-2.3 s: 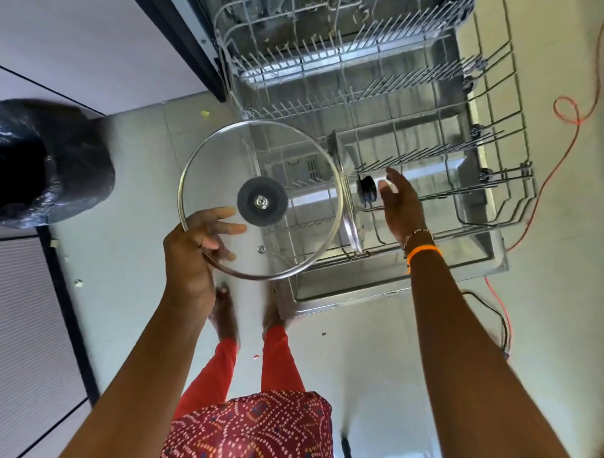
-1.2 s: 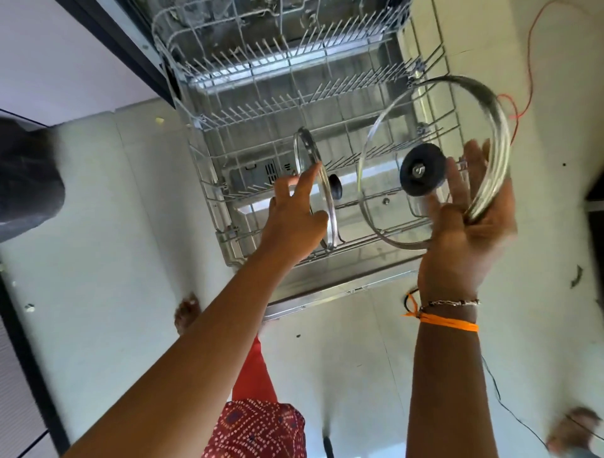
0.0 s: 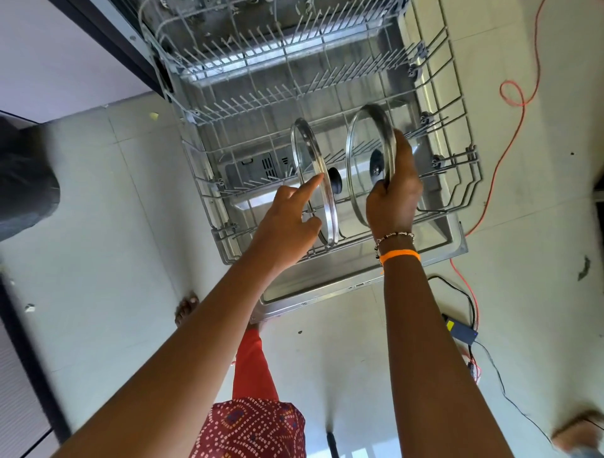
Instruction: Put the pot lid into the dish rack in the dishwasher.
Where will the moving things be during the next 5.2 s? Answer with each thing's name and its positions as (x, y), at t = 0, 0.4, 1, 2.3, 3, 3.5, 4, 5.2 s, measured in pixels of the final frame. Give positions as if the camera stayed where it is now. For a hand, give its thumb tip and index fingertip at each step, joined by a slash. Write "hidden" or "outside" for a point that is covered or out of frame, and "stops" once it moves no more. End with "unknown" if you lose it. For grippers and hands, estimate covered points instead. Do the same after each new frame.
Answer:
small glass lid with black knob: (372, 165) (353, 151) (380, 145) (389, 170) (323, 155) (385, 171) (336, 176) hidden
left hand: (315, 214)/(320, 166) (317, 217)/(321, 168) (299, 216)/(315, 169) (295, 223)/(313, 171) (278, 228)/(294, 176) (277, 234)/(283, 180) (269, 227)/(281, 181) unknown
right hand: (390, 191)/(399, 133) (376, 174)/(372, 119) (404, 178)/(405, 133) (401, 210)/(412, 151) (341, 192)/(339, 140) (403, 211)/(406, 160) (356, 192)/(352, 161) unknown

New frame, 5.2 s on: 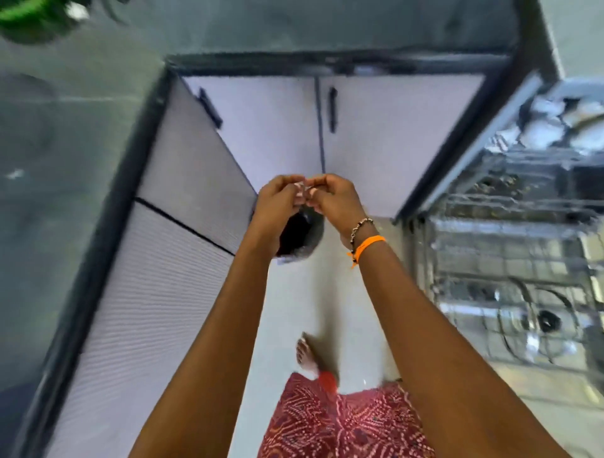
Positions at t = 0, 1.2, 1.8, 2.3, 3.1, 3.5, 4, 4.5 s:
large glass lid with blue knob: hidden outside outside outside outside outside outside (339, 67)
left hand: (298, 189)/(308, 180) outside outside outside outside outside (33, 0)/outside (282, 95)/(303, 86)
right hand: (310, 195)/(303, 185) (9, 25)/outside outside outside outside outside outside (561, 18)/(573, 8)

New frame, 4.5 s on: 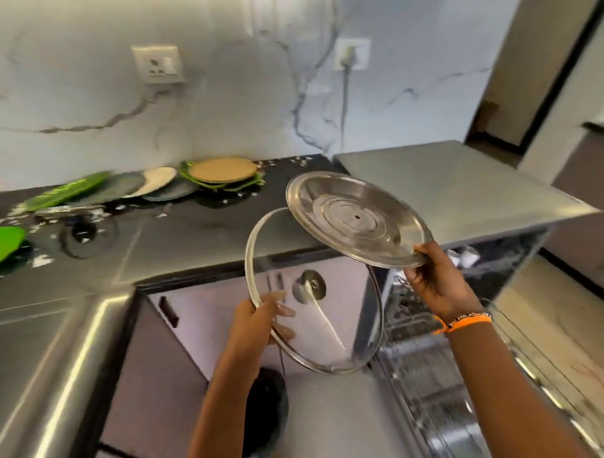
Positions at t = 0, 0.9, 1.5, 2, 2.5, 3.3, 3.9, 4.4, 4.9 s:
large glass lid with blue knob: (314, 290) (476, 351) (546, 361) (535, 375) (554, 384) (566, 392) (510, 406) (490, 415) (487, 416)
round steel plate: (359, 219) (579, 360) (584, 382) (555, 394) (547, 395) stops
left hand: (272, 307)/(286, 298) (448, 356)/(449, 351) (525, 381)/(528, 374) (526, 398)/(516, 389) (537, 423)/(535, 400) (506, 438)/(507, 434) (485, 444)/(486, 444) (459, 427)/(472, 425) (469, 423)/(468, 410)
right hand: (407, 244)/(410, 241) outside outside (578, 405)/(574, 401) (592, 403)/(592, 402) (587, 427)/(576, 389) (537, 450)/(518, 407) outside/(495, 422) outside/(469, 411)

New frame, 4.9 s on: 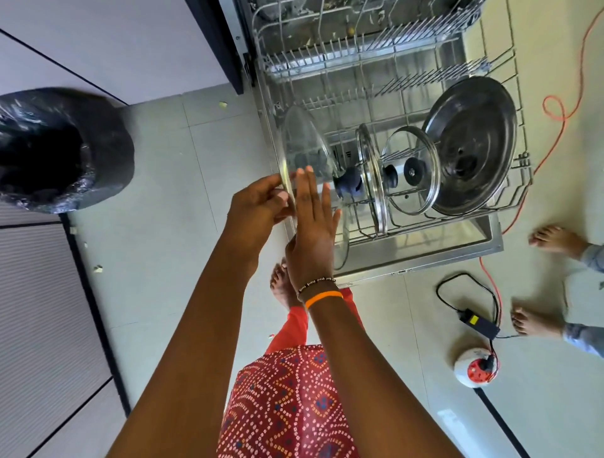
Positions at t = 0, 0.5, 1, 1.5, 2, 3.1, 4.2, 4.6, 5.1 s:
large glass lid with blue knob: (313, 187) (310, 193) (315, 183) (298, 201) (307, 195) (306, 173) stops
left hand: (284, 194)/(297, 172) (281, 188)/(287, 166) (296, 174)/(301, 153) (267, 212)/(270, 203) (275, 210)/(281, 200) (286, 180)/(291, 170) (296, 225)/(289, 197) (292, 232)/(287, 196) (303, 225)/(289, 196)
right hand: (311, 237)/(303, 172) (306, 248)/(295, 180) (309, 236)/(310, 168) (282, 263)/(296, 200) (326, 268)/(329, 267) (336, 242)/(330, 237) (288, 177)/(308, 126) (272, 165)/(287, 125) (283, 198)/(294, 133)

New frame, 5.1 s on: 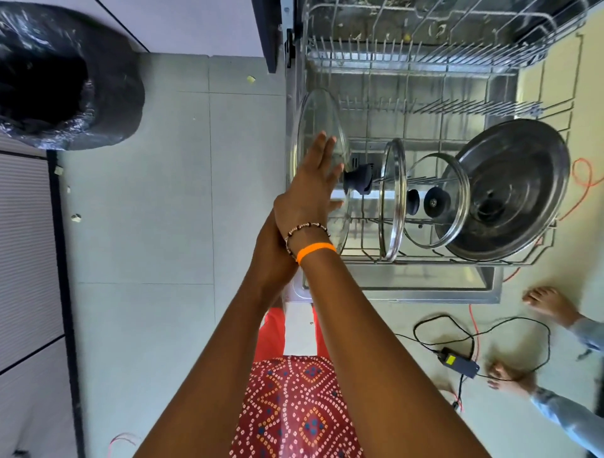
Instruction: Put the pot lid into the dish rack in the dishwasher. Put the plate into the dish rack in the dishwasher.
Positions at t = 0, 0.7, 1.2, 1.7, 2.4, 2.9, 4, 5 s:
large glass lid with blue knob: (324, 175) (478, 188) outside (498, 193) (457, 178) (496, 185) hidden hidden
left hand: (311, 235)/(303, 198) (532, 306)/(555, 309) (584, 237)/outside (574, 236)/(554, 191) (536, 232)/(535, 218) (489, 227)/(503, 213) unknown
right hand: (295, 198)/(326, 130) outside outside outside (568, 234)/(589, 194) outside unknown

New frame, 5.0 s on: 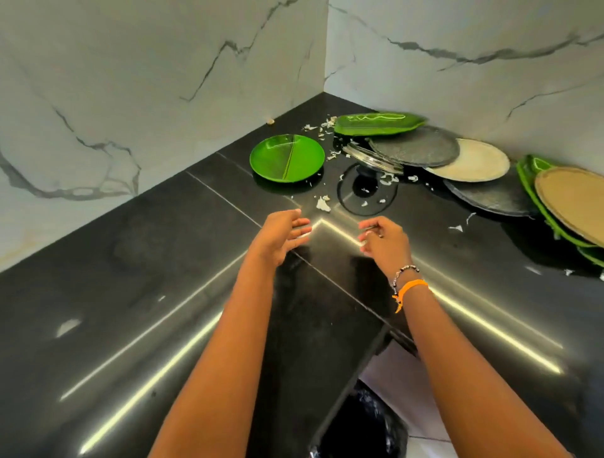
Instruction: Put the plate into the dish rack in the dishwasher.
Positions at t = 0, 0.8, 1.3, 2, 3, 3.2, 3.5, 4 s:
round green leaf-pattern plate: (287, 158) (291, 150) (330, 135) outside outside outside outside outside
small steel-rimmed glass lid with black knob: (372, 159) (369, 164) (424, 170) outside hidden hidden outside outside
left hand: (300, 212)/(307, 215) (279, 171)/(285, 168) (319, 157)/(314, 143) outside outside outside outside outside
right hand: (371, 238)/(359, 228) (381, 177)/(376, 174) (422, 193)/(418, 189) outside unknown

